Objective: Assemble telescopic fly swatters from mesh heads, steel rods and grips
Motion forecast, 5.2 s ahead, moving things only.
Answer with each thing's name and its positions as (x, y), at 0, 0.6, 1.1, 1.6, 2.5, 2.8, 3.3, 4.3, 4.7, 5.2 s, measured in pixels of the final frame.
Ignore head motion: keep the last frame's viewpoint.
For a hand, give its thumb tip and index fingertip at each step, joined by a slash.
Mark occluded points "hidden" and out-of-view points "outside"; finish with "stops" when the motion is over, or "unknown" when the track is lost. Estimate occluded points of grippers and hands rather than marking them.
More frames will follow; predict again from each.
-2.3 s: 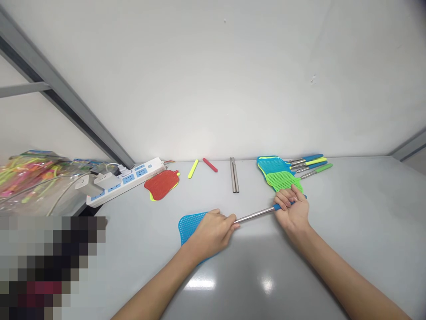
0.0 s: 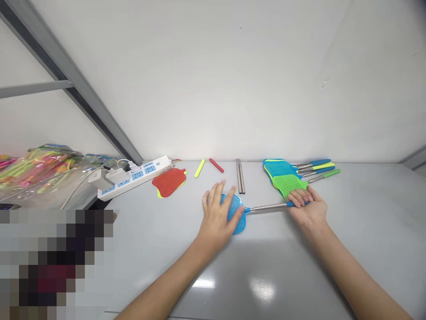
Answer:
blue telescopic fly swatter: (253, 210) (254, 212) (251, 213) (253, 215) (254, 212) (253, 211) (253, 211) (239, 203) (242, 206) (251, 209)
left hand: (240, 209)/(236, 189) (232, 205)/(225, 198) (229, 206)/(223, 200) (231, 207)/(223, 200) (229, 203)/(226, 197) (225, 199)/(225, 193) (224, 198)/(224, 193) (209, 189)/(209, 186) (213, 191)/(214, 193) (221, 197)/(222, 198)
right hand: (306, 187)/(312, 200) (305, 190)/(311, 201) (302, 191)/(308, 203) (299, 193)/(305, 206) (299, 190)/(306, 202) (297, 191)/(304, 203) (297, 192)/(304, 203) (277, 191)/(279, 205) (275, 193)/(279, 209) (263, 196)/(272, 213)

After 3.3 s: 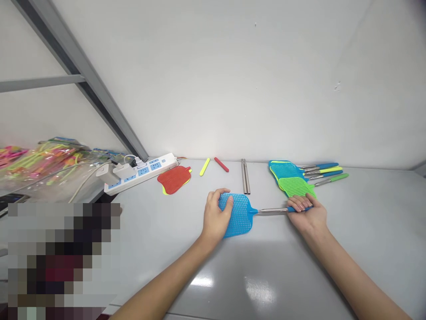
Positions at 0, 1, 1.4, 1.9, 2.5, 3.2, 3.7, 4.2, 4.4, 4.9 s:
blue telescopic fly swatter: (259, 212) (245, 203) (248, 206) (256, 209) (259, 206) (257, 204) (258, 205) (256, 205) (256, 204) (253, 197)
left hand: (230, 197)/(230, 192) (215, 187)/(215, 185) (219, 190)/(219, 191) (227, 196)/(227, 197) (227, 193)/(227, 190) (225, 191)/(226, 186) (225, 191)/(227, 187) (224, 190)/(225, 187) stops
right hand: (305, 195)/(311, 206) (284, 193)/(286, 206) (282, 195)/(286, 210) (269, 197)/(278, 214) (272, 195)/(280, 212) (269, 195)/(278, 211) (267, 196)/(277, 213) (267, 197)/(272, 213) (268, 196)/(271, 211) (275, 192)/(275, 207)

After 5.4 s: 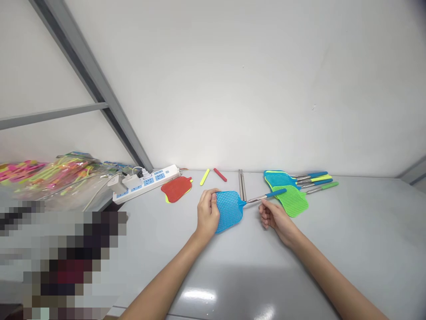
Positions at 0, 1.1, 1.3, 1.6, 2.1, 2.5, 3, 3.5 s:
blue telescopic fly swatter: (246, 204) (248, 201) (248, 201) (246, 197) (252, 194) (254, 203) (266, 217) (306, 192)
left hand: (215, 195)/(221, 193) (212, 192)/(218, 190) (215, 190)/(215, 188) (212, 187)/(217, 191) (214, 190)/(220, 191) (229, 197)/(234, 197) (245, 212)/(247, 210) (238, 210)/(241, 209)
right hand: (263, 200)/(261, 212) (287, 188)/(278, 190) (288, 187)/(281, 189) (282, 189)/(277, 189) (289, 184)/(283, 184) (292, 189)/(287, 195) (283, 202)/(279, 207) (317, 181)/(319, 189)

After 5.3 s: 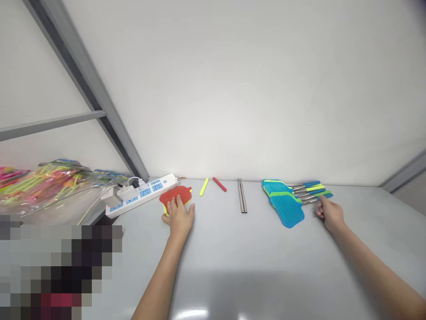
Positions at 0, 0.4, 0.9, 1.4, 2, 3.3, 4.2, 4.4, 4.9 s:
red mesh swatter head: (175, 197) (179, 197) (173, 193) (174, 193) (197, 188) (212, 191) stops
steel telescopic rod: (244, 196) (244, 196) (244, 196) (244, 196) (244, 196) (245, 197) (249, 194) (251, 197) (256, 199)
left hand: (191, 204)/(179, 196) (189, 203)/(180, 196) (179, 201)/(175, 195) (178, 198)/(174, 193) (201, 200)/(201, 191) (216, 204)/(216, 197) stops
right hand: (319, 195)/(322, 205) (341, 201)/(337, 209) (347, 204)/(344, 209) (352, 207)/(347, 212) (349, 204)/(345, 210) (260, 207)/(260, 196) (260, 208)/(261, 198) (263, 209)/(262, 202) (262, 207)/(263, 197)

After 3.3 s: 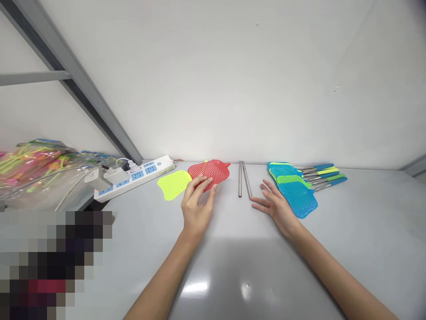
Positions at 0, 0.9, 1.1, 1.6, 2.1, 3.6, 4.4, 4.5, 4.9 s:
red mesh swatter head: (209, 173) (208, 172) (208, 172) (209, 172) (209, 173) (219, 182) (206, 178) (207, 179) (216, 184)
steel telescopic rod: (247, 180) (252, 178) (254, 181) (260, 183) (254, 186) (253, 189) (256, 183) (258, 181) (262, 181)
left hand: (214, 188)/(214, 180) (212, 187)/(212, 180) (212, 188)/(211, 180) (212, 188)/(213, 180) (208, 189)/(212, 181) (204, 198)/(213, 192) (190, 186)/(195, 185) (191, 188)/(195, 186) (197, 190)/(199, 189)
right hand: (266, 191)/(265, 179) (266, 193)/(266, 182) (270, 194)/(267, 185) (268, 191)/(269, 180) (264, 196)/(262, 187) (265, 196)/(263, 187) (281, 184)/(282, 180) (286, 182)/(286, 178) (297, 177)/(294, 172)

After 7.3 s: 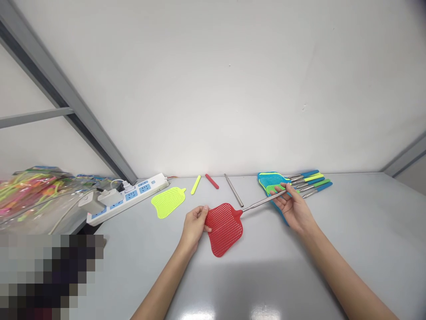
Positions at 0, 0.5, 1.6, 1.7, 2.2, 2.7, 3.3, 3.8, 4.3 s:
red mesh swatter head: (224, 228) (221, 230) (213, 227) (213, 228) (213, 228) (217, 227) (219, 214) (227, 225) (228, 225)
steel telescopic rod: (265, 201) (264, 205) (258, 203) (258, 203) (257, 205) (261, 206) (265, 203) (274, 211) (276, 213)
left hand: (211, 206)/(212, 215) (209, 205)/(212, 212) (201, 204)/(204, 211) (200, 204)/(204, 211) (200, 204)/(204, 212) (205, 206)/(204, 204) (216, 210)/(217, 214) (223, 223)/(225, 225) (227, 222)/(227, 225)
right hand: (287, 185)/(283, 185) (286, 185)/(283, 186) (284, 188)/(279, 191) (284, 188)/(279, 191) (283, 190)/(279, 193) (287, 190)/(283, 194) (293, 192)/(288, 196) (306, 197)/(297, 202) (311, 201)/(299, 203)

